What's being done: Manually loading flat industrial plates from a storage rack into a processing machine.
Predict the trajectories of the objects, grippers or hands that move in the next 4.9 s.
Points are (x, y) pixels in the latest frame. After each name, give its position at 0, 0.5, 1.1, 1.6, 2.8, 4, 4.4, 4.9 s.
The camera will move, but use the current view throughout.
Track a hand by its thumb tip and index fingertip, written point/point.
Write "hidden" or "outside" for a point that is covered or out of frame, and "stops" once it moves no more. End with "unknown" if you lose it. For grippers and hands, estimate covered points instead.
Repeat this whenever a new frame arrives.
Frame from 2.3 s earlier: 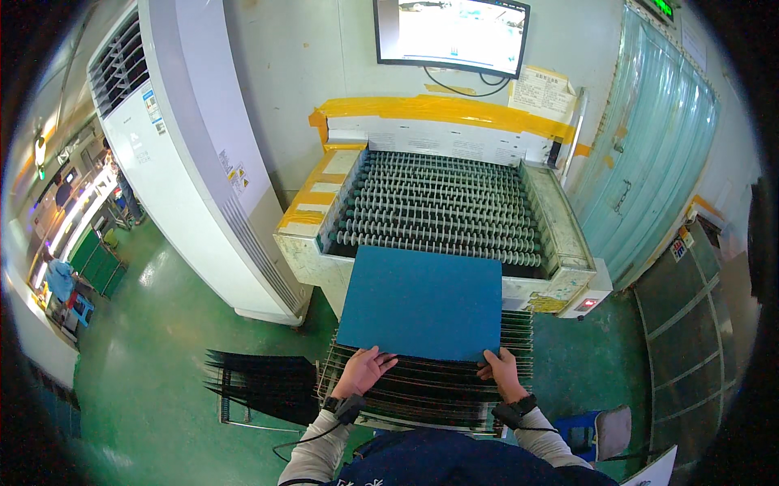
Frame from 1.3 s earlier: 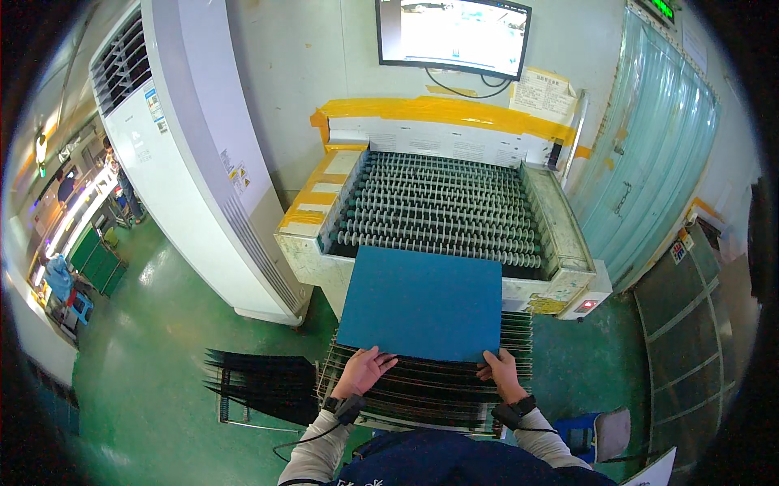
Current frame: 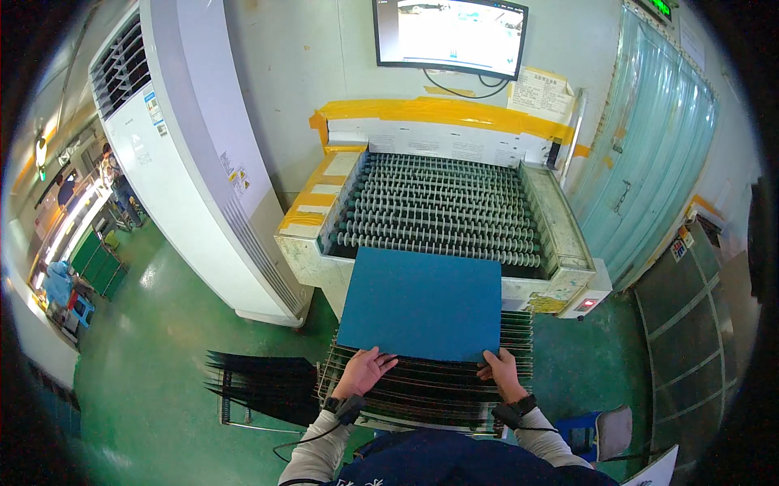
blue flat plate: (422, 304) (422, 304) (422, 304) (422, 304) (435, 264) (438, 205) (431, 196) (431, 196)
left hand: (375, 349)/(380, 346) (376, 349)/(381, 345) (376, 349)/(380, 346) (375, 348)/(381, 345) (371, 321)/(382, 318) (366, 362)/(353, 345) stops
right hand: (486, 351)/(485, 353) (487, 351)/(484, 353) (486, 351)/(484, 353) (486, 351)/(485, 352) (502, 305)/(497, 307) (455, 251)/(461, 242) (455, 241)/(464, 230) (451, 234)/(454, 222)

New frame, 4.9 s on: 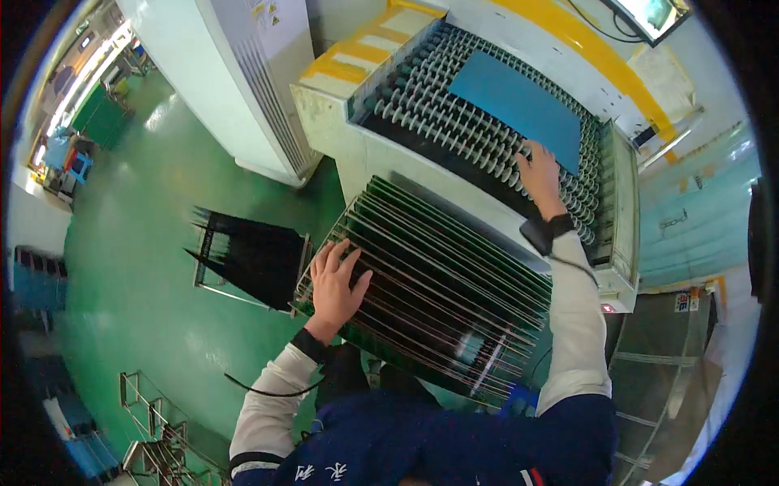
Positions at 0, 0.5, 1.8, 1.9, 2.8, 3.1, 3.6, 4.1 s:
glossy green plate: hidden (434, 214) (578, 134) (611, 121) (505, 183) (499, 169) (505, 160) (506, 154)
right hand: (519, 158)/(527, 147) (473, 225)/(479, 230) (675, 203)/(669, 190) (696, 218)/(691, 206) (515, 246)/(511, 245) (497, 232)/(490, 235) (498, 214)/(492, 218) (493, 204)/(483, 205)

